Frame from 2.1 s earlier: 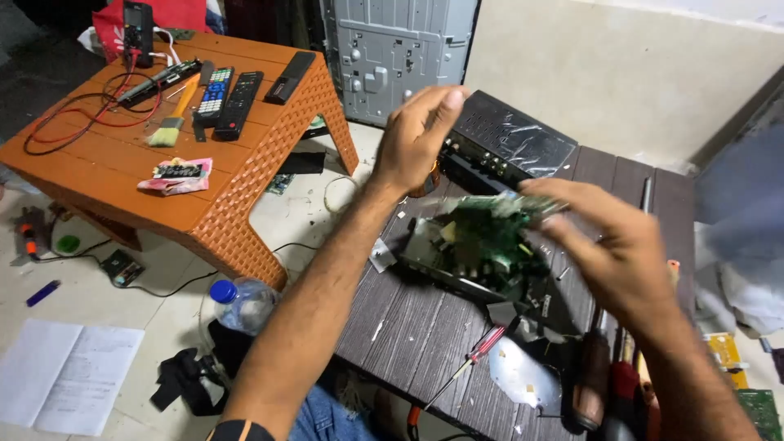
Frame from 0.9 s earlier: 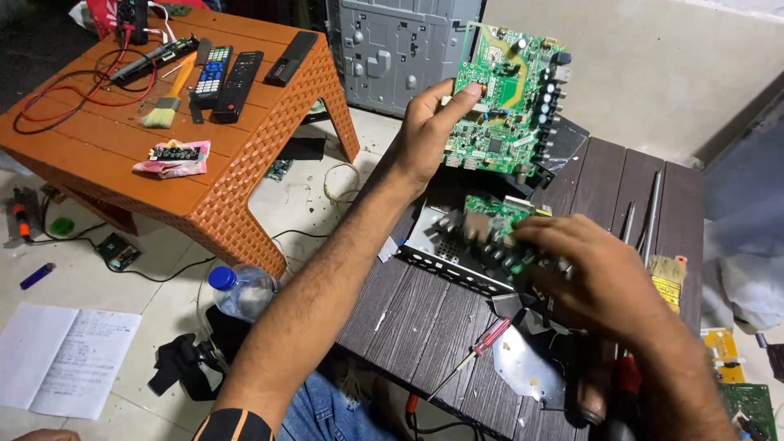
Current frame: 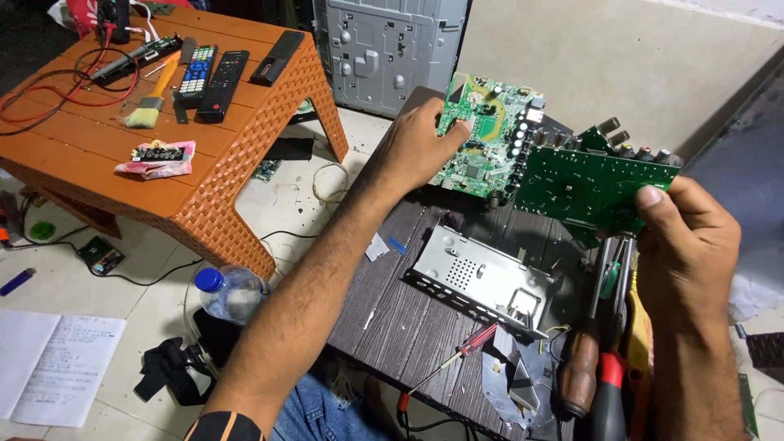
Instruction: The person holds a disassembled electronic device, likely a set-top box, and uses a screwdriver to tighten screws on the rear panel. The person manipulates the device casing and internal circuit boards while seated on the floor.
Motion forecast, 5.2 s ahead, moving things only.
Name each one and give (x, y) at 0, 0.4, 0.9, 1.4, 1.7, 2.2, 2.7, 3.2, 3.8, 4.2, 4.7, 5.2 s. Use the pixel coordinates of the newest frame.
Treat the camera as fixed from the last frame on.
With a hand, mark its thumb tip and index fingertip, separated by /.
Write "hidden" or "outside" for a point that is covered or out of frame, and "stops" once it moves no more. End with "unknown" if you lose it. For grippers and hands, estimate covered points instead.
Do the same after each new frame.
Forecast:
large green circuit board with yellow marking: (486, 138) (478, 147) (475, 187) stops
small green circuit board with AV jacks: (594, 190) (585, 187) (537, 208) (545, 206) (592, 206) (561, 214) (554, 235) (558, 233) (564, 239) stops
notched green circuit board: (593, 147) (585, 144) (512, 179) (516, 163) (492, 129) (496, 136) (490, 145) (466, 171) (366, 275) (374, 281) (381, 286) (379, 290)
silver metal chassis tray: (481, 279) (481, 279) (481, 279) (481, 279) (481, 279) (481, 279) (481, 279) (481, 279) (481, 279) (481, 279) (483, 282) (511, 277)
left hand: (467, 123)/(447, 109) (469, 133)/(440, 108) (524, 154)/(546, 173) (498, 109)/(457, 149) (449, 69)/(467, 103) (449, 77)/(473, 104) (454, 85)/(477, 113) (465, 82)/(484, 118) (401, 209)/(362, 230) (413, 226)/(406, 231) (417, 229)/(415, 230) (420, 233)/(419, 232)
right hand: (641, 191)/(634, 188) (628, 197)/(635, 177) (585, 209)/(586, 181) (589, 203)/(596, 176) (628, 194)/(636, 174) (576, 211)/(569, 208) (566, 271)/(569, 263) (558, 270)/(554, 240) (536, 295)/(535, 280) (592, 219)/(596, 222) (516, 342)/(530, 319) (563, 336)/(569, 321)

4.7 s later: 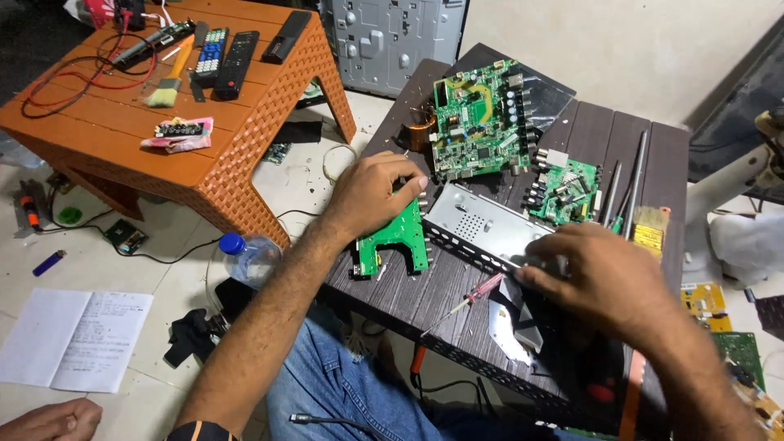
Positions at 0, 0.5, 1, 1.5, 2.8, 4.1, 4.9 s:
large green circuit board with yellow marking: (478, 124) (478, 124) (478, 124) (485, 113) (486, 141) (473, 169) (473, 169)
notched green circuit board: (392, 235) (389, 237) (412, 229) stops
silver metal chassis tray: (488, 232) (514, 224) (513, 240) stops
black set-top box: (529, 96) (529, 96) (529, 96) (532, 87) (576, 83) (487, 88) (483, 87)
small red-handled screwdriver: (473, 296) (473, 296) (473, 296) (473, 296) (473, 296) (473, 296) (488, 303)
left hand: (424, 180)/(422, 183) (427, 181)/(426, 183) (469, 169)/(462, 173) (474, 104)/(457, 63) (500, 134)/(507, 79) (481, 128)/(495, 112) (479, 122)/(494, 107)
right hand: (519, 279)/(532, 262) (563, 271)/(568, 258) (547, 290)/(556, 277) (539, 140)/(560, 64) (608, 175)/(657, 93) (471, 340)/(473, 313) (479, 312)/(481, 298)

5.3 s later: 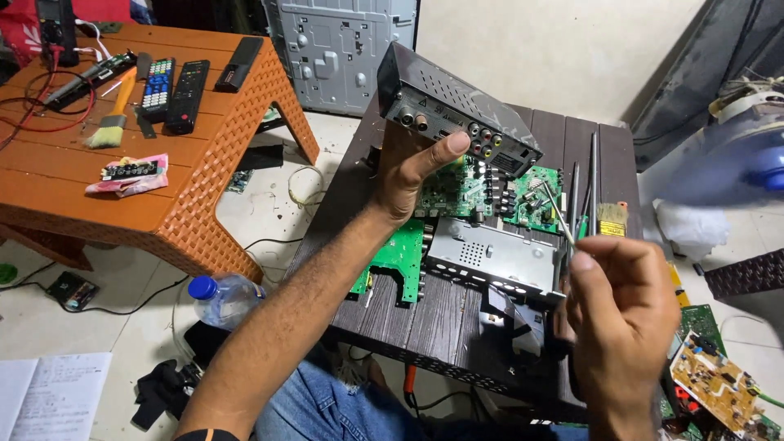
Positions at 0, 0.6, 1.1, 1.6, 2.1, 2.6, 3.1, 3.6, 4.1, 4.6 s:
black set-top box: (458, 110) (459, 114) (457, 117) (461, 123) (453, 115) (463, 126) (464, 124) (460, 123) (467, 120) (469, 121)
small red-handled screwdriver: (568, 239) (557, 220) (554, 220) (572, 245) (559, 224) (559, 241) (557, 232) (561, 235) (555, 231) (562, 230)
left hand: (455, 157)/(466, 140) (465, 142)/(440, 88) (463, 151)/(465, 146) (469, 152)/(470, 117) (456, 152)/(430, 143) (479, 167)/(438, 88) (485, 170)/(448, 111) (481, 169)/(430, 94) (492, 188)/(424, 100) (496, 185)/(443, 104)
right hand: (581, 257)/(584, 253) (569, 232)/(568, 230) (563, 233)/(567, 230) (559, 243)/(564, 240) (559, 234)/(563, 276) (544, 254)/(575, 278) (564, 242)/(577, 289) (552, 246)/(577, 273) (567, 234)/(542, 262) (581, 230)/(550, 260)

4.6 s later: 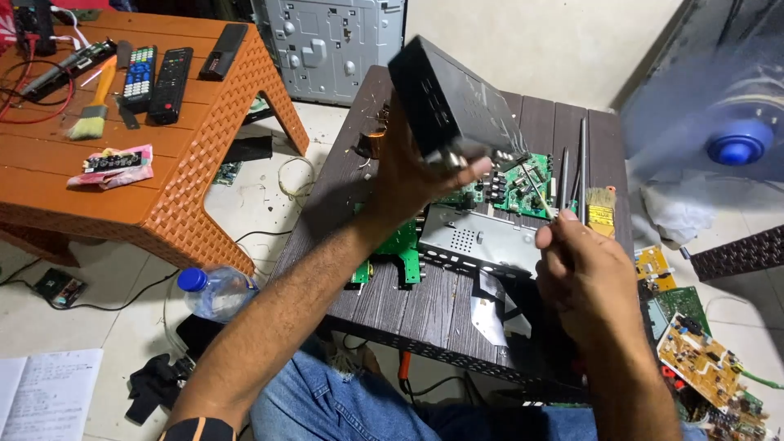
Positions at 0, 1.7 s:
black set-top box: (456, 104) (443, 77)
small red-handled screwdriver: (549, 213) (490, 298)
long screwdriver with red and black handle: (583, 202) (654, 251)
left hand: (484, 170)/(429, 87) (457, 75)/(446, 74)
right hand: (568, 212)/(537, 242) (588, 341)/(620, 352)

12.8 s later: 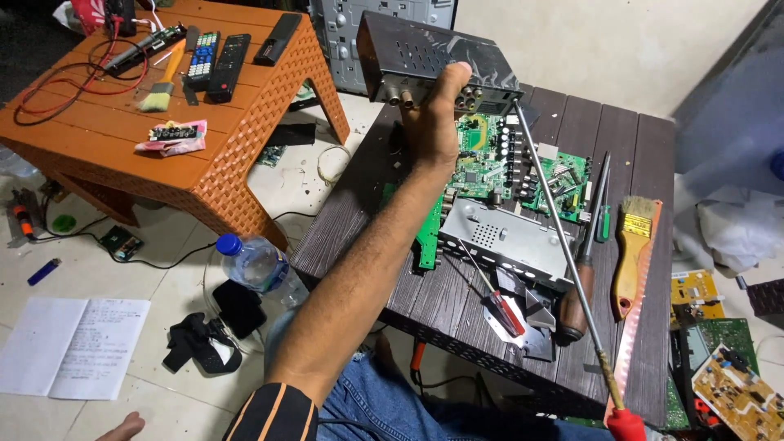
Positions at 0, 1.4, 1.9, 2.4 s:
left hand: (461, 70)/(462, 66) (463, 72)/(461, 70) (469, 74)/(465, 72) (456, 64)/(445, 58)

